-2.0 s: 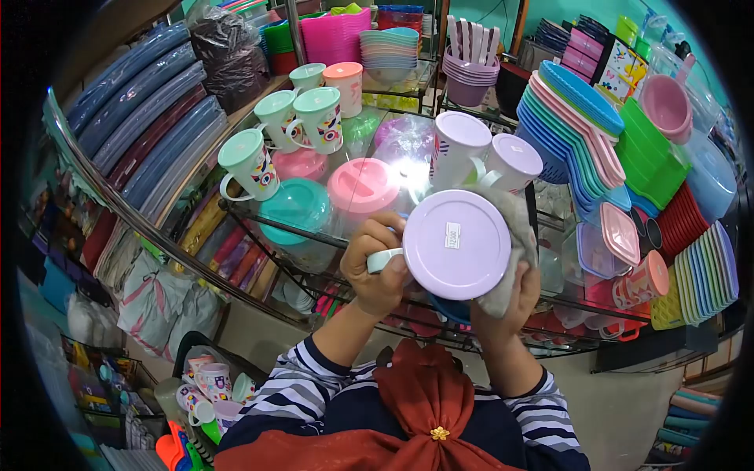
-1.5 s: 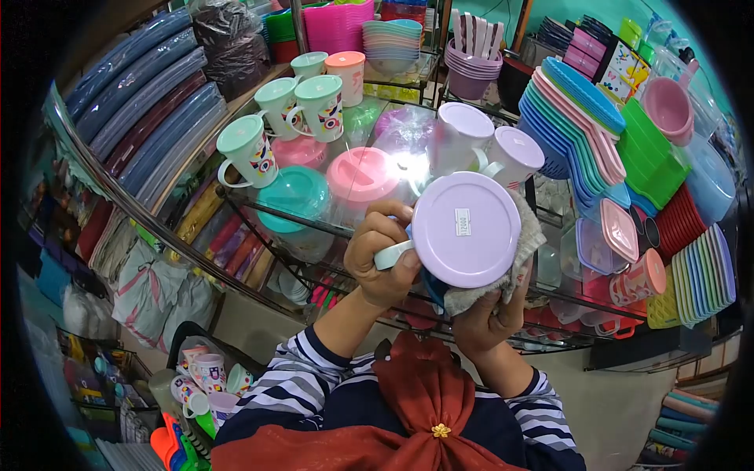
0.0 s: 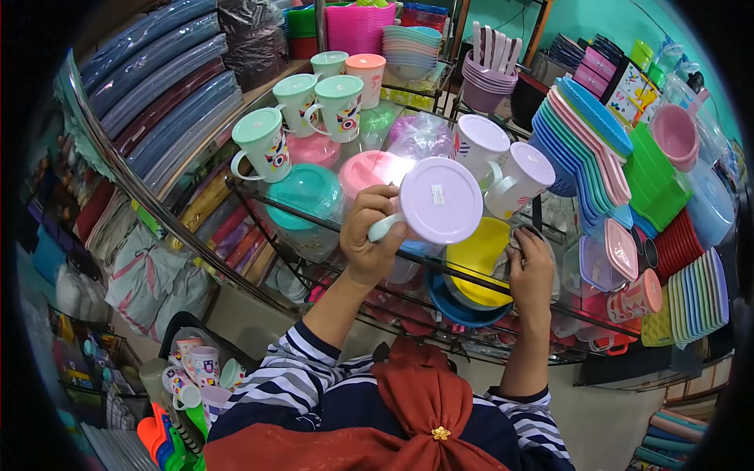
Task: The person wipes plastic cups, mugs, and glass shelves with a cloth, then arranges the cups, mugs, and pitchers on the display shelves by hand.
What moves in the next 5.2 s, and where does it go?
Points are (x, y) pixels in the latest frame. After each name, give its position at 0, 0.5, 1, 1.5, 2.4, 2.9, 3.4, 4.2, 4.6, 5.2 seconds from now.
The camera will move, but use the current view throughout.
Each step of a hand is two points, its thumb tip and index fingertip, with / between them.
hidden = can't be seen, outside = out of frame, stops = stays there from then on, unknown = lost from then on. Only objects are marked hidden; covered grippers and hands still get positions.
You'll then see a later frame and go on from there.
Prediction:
white mug with lavender lid: (438, 203) (428, 180) (437, 177) (437, 177) (437, 177) (437, 177) (437, 177) (506, 208) (510, 202) (510, 202)
white mug with lavender lid: (521, 179) (521, 179) (530, 180) (535, 245) (530, 276) (413, 214) (323, 162) (423, 169) stops
white mug with lavender lid: (478, 146) (478, 146) (478, 146) (478, 146) (478, 146) (478, 146) (479, 154) (596, 215) (583, 255) (539, 293)
grey cleaning cloth: (518, 244) (491, 233) (495, 235) (567, 319) (568, 272) (540, 279) (492, 246) (564, 295) (571, 340) (564, 281)
left hand: (406, 221)/(390, 223) (405, 192)/(392, 185) (492, 289)/(491, 250) (538, 289)/(522, 205) (519, 322)/(532, 234) (460, 271)/(413, 184) (354, 164)/(302, 145) (520, 237)/(487, 182) (549, 308)/(518, 216) (530, 330)/(549, 254)
right hand: (519, 251)/(519, 233) (502, 205)/(506, 193) (514, 206)/(514, 203) (601, 287)/(596, 280) (567, 289)/(567, 278) (552, 245)/(554, 232) (475, 191)/(489, 185) (594, 265)/(597, 263) (598, 313)/(597, 312) (576, 278)/(578, 265)

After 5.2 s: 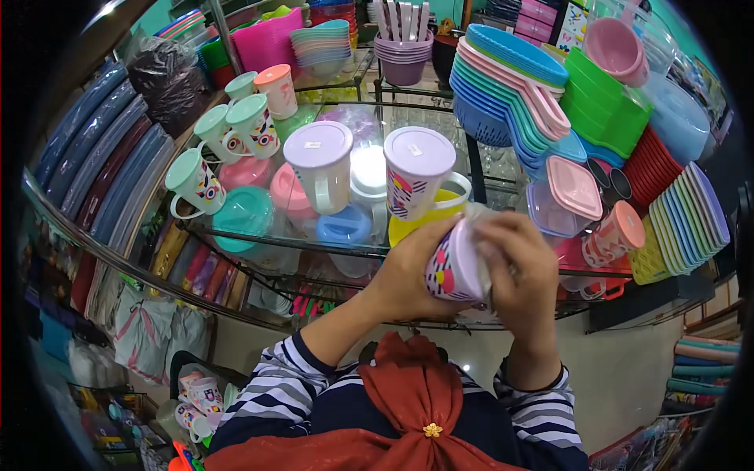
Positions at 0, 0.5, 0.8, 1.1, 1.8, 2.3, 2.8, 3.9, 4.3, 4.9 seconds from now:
white mug with lavender lid: (416, 172) (416, 172) (416, 172) (420, 164) (423, 93) (420, 86) stops
white mug with lavender lid: (319, 165) (319, 165) (319, 165) (319, 165) (319, 165) (319, 165) (319, 165) (330, 95) (329, 92) (332, 89)
white mug with lavender lid: (457, 261) (421, 272) (319, 272) (214, 142) (331, 59) (357, 78) (368, 89) (374, 82) stops
left hand: (465, 303)/(459, 215) (394, 337)/(410, 231) (281, 253)/(327, 207) (203, 165)/(193, 124) (347, 62)/(315, 41) (364, 85)/(351, 56) (296, 63)/(283, 45) (263, 194)/(261, 172) (265, 199)/(266, 175) (165, 199)/(142, 195)
right hand: (497, 235)/(495, 220) (504, 225)/(502, 208) (469, 197)/(479, 166) (451, 181)/(453, 185) (421, 99)/(427, 111) (381, 84)/(384, 93) (378, 93)/(389, 96) (312, 88)/(320, 62) (311, 85)/(322, 62) (221, 103)/(229, 75)

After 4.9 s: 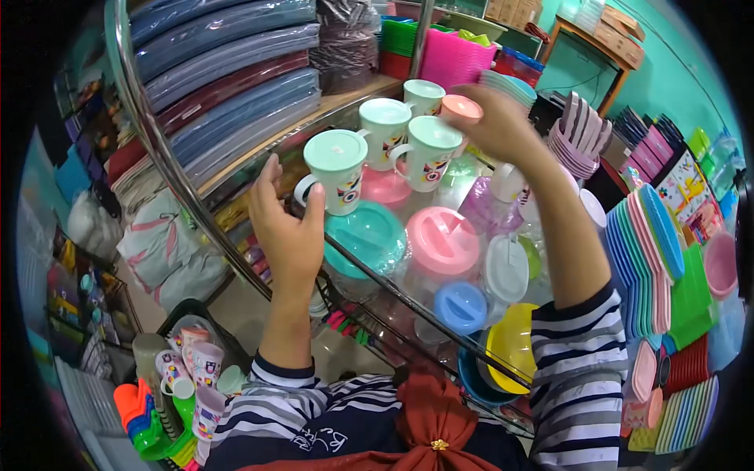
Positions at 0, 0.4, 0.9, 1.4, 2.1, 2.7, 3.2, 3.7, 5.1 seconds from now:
white mug with lavender lid: (508, 179) (508, 179) (508, 179) (508, 179) (508, 179) (508, 179) (508, 179) (508, 179) (505, 160)
grey cleaning cloth: (535, 383) (535, 383) (535, 383) (535, 383) (545, 376) (560, 365) (580, 360) stops
patterned mug with peach lid: (644, 411) (644, 411) (644, 411) (647, 412) (592, 372) (565, 317) (564, 311) (539, 298) (576, 250)
left hand: (317, 188)/(282, 158) (314, 188)/(298, 176) (539, 289)/(524, 230) (593, 393)/(616, 374) (560, 429)/(593, 374) (555, 346)/(573, 288) (551, 356)/(567, 274) (537, 309)/(555, 268) (504, 154)/(498, 162)
right hand: (443, 122)/(458, 93) (332, 186)/(330, 142) (632, 332)/(670, 293) (635, 409)/(661, 429) (566, 414)/(638, 373) (606, 363)/(608, 347) (601, 332)/(611, 302) (581, 315)/(567, 296) (588, 281)/(580, 289)

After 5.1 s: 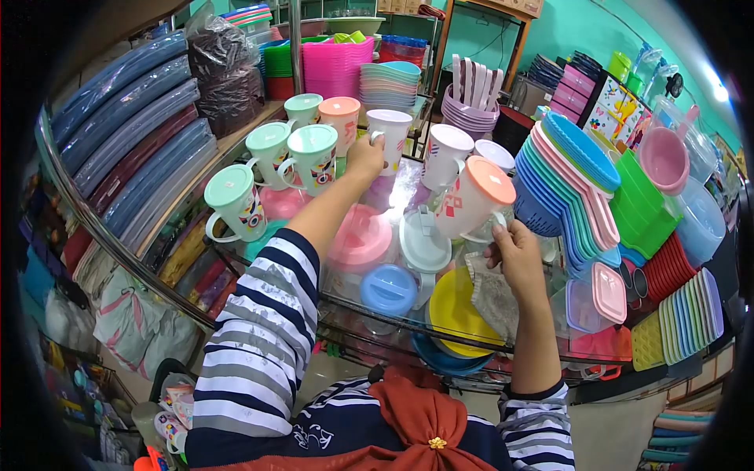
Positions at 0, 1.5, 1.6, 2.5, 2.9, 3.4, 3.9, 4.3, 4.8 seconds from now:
white mug with lavender lid: (494, 157) (492, 168) (492, 170) (486, 171) stops
white mug with lavender lid: (386, 140) (366, 138) stops
grey cleaning cloth: (492, 294) (492, 294) (492, 294) (506, 291) (511, 304) stops
patterned mug with peach lid: (475, 198) (406, 152) stops
stack of pastel handled strainers: (565, 184) (565, 184) (565, 184) (565, 184) (567, 181) (569, 180) (571, 177) (583, 147) (591, 112)
left hand: (382, 135)/(381, 145) (410, 172)/(359, 138) (432, 185)/(388, 137) (522, 246)/(511, 234) (578, 239)/(576, 246) (578, 212)/(583, 226) (580, 218)/(583, 223) (588, 195)/(592, 198) (654, 183)/(636, 150)
right hand: (495, 223)/(492, 234) (498, 164)/(521, 177) (491, 173)/(512, 185) (613, 196)/(629, 195) (585, 208)/(591, 200) (584, 206)/(592, 207) (587, 205)/(595, 206) (602, 182)/(610, 182) (678, 164)/(673, 138)

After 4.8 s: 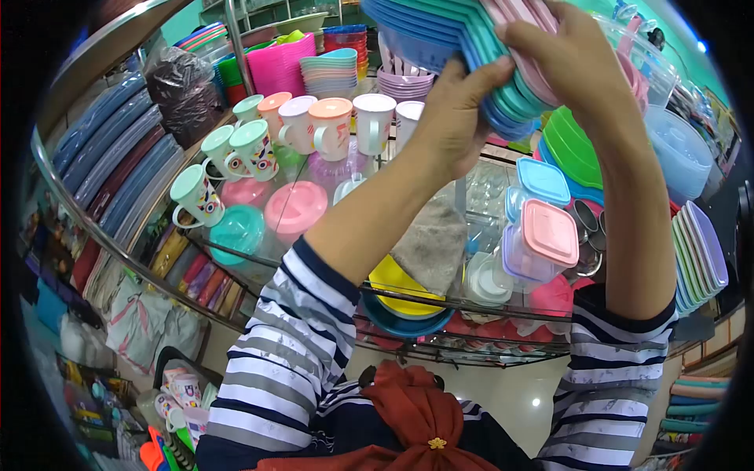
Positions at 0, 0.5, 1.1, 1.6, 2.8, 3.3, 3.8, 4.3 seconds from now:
stack of pastel handled strainers: (459, 35) (207, 206) (227, 433) (340, 422) (462, 402) (443, 403) (438, 418) (432, 429)
left hand: (506, 65)/(496, 47) (299, 313)/(254, 228) outside/(273, 457) outside/(363, 454) (441, 424)/(443, 421) (401, 421)/(390, 419) (361, 461)/(358, 459) (356, 457)/(353, 450)
right hand: (510, 23)/(525, 10) (244, 295)/(289, 148) outside/(288, 457) (373, 466)/(383, 436) (447, 418)/(461, 418) (416, 417)/(431, 416) (415, 438)/(418, 440) (419, 438)/(427, 434)

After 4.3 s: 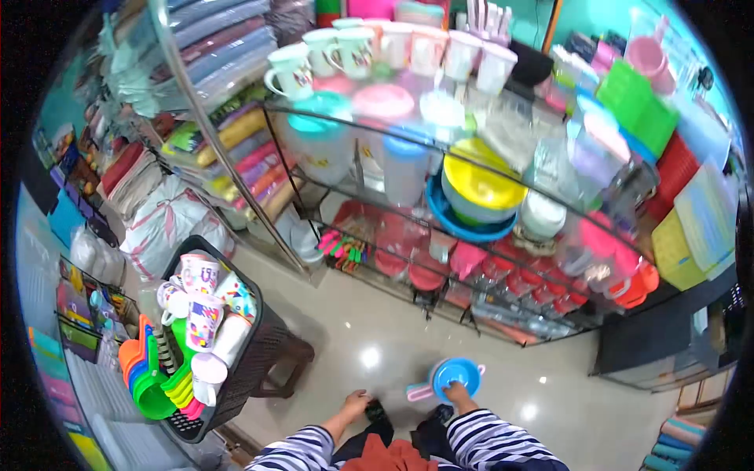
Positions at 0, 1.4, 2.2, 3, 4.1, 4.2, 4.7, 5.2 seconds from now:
grey cleaning cloth: (509, 133) (509, 133) (503, 115) (541, 110) (536, 114) (529, 119) (528, 120) (489, 112)
stack of pastel handled strainers: (454, 380) hidden (467, 306) stops
left hand: (368, 397)/(365, 389) (434, 48)/(414, 46) (460, 113)/(464, 90) (454, 144)/(452, 111) (455, 147)/(454, 111) (455, 147)/(454, 111) (455, 147)/(453, 109) (435, 113)/(422, 74)
right hand: (440, 387)/(447, 385) (492, 63)/(503, 76) (512, 131)/(507, 122) (538, 110)/(539, 113) (525, 119)/(528, 123) (512, 125)/(514, 130) (523, 131)/(527, 129) (498, 128)/(490, 112)

